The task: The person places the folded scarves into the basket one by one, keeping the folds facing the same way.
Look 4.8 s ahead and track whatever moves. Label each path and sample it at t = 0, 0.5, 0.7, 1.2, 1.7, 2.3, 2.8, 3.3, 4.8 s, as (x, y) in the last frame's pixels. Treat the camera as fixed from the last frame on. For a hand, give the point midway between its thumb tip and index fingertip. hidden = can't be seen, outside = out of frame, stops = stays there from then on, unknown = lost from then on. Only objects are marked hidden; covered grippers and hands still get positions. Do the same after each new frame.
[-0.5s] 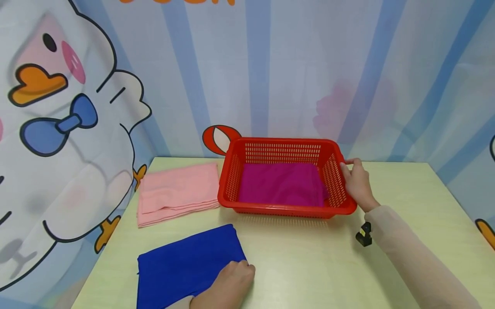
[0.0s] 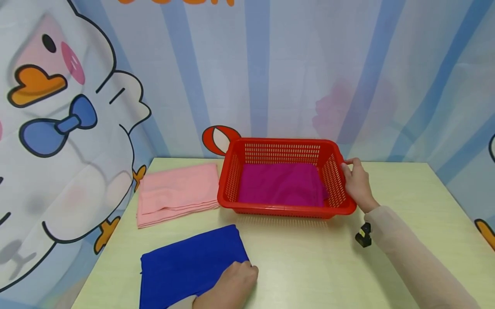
folded blue scarf: (194, 270) (198, 269) (199, 269) (202, 269) (206, 267) (210, 267) (216, 266) (220, 265) (235, 263)
left hand: (252, 274) (255, 273) (257, 272) (257, 268) (263, 275) (266, 276) (271, 278) (277, 283) (291, 288)

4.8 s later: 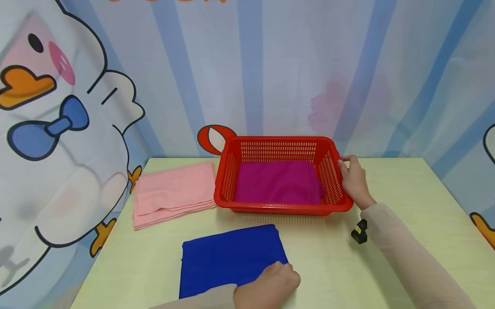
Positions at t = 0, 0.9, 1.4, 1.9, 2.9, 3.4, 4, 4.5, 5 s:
folded blue scarf: (233, 263) (241, 263) (244, 262) (247, 262) (255, 262) (259, 262) (263, 262) (266, 263) (268, 263)
left hand: (290, 286) (296, 285) (300, 287) (303, 288) (313, 295) (315, 295) (322, 300) (326, 304) (329, 306)

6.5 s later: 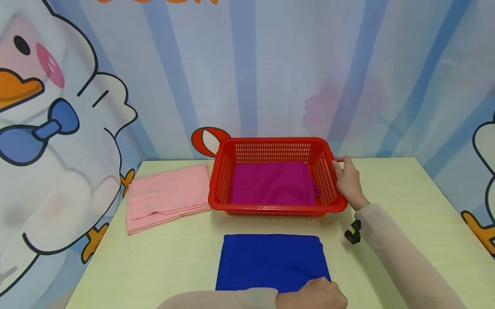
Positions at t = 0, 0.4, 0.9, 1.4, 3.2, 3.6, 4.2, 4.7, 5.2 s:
right hand: (327, 160) (327, 160) (327, 160) (327, 160) (327, 160) (327, 160) (329, 163) (334, 171) (336, 187)

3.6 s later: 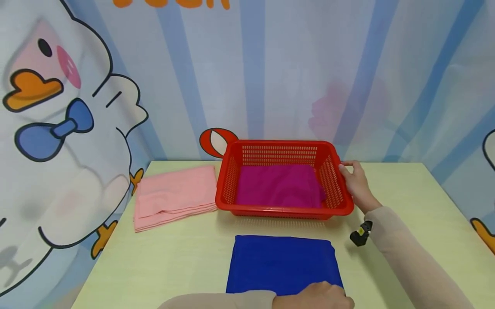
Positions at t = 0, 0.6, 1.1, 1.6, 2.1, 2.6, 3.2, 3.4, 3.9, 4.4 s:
right hand: (333, 163) (335, 166) (341, 174) (342, 190) (340, 208) (336, 220) (335, 229) (333, 231) (329, 239) (327, 246)

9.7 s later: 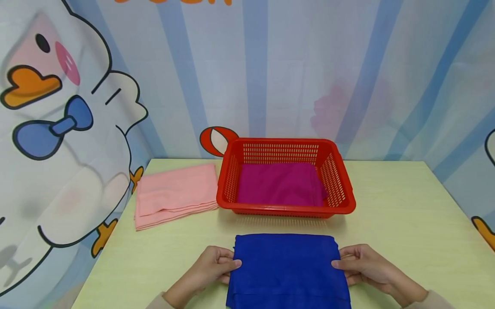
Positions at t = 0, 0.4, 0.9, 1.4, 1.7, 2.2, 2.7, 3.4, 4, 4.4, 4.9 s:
folded blue scarf: (287, 269) (287, 269) (287, 268) (287, 267) (288, 266) (288, 265) (290, 261) (289, 258) (289, 255) (288, 251) (286, 246)
left hand: (242, 254) (242, 254) (242, 253) (241, 252) (241, 251) (241, 249) (241, 246) (240, 240) (239, 233) (238, 227) (237, 221)
right hand: (325, 254) (325, 253) (325, 252) (327, 250) (327, 249) (329, 246) (330, 241) (331, 237) (331, 231) (329, 226) (328, 221)

